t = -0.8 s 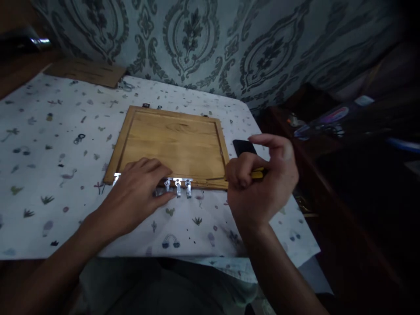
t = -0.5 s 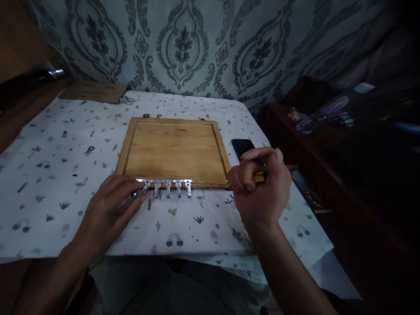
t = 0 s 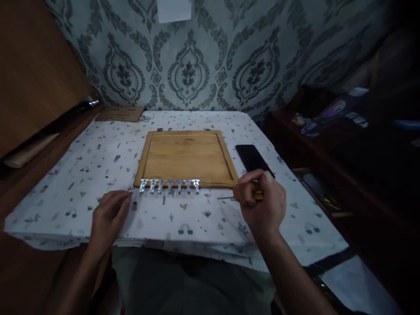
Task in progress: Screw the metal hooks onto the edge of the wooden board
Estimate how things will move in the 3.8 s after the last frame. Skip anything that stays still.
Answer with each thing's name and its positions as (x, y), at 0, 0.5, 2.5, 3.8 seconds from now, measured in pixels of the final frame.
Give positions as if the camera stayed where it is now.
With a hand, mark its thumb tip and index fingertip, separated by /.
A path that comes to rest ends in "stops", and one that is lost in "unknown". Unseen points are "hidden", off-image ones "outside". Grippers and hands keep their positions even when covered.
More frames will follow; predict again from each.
yellow and black screwdriver: (248, 196) (231, 173) (235, 166) (227, 169)
small metal hook: (144, 118) (144, 118) hidden (203, 154)
left hand: (128, 199)/(132, 194) (128, 169)/(131, 169) unknown
right hand: (264, 169)/(242, 182) (234, 146)/(226, 162) (235, 146)/(232, 155) (208, 163)/(203, 160)

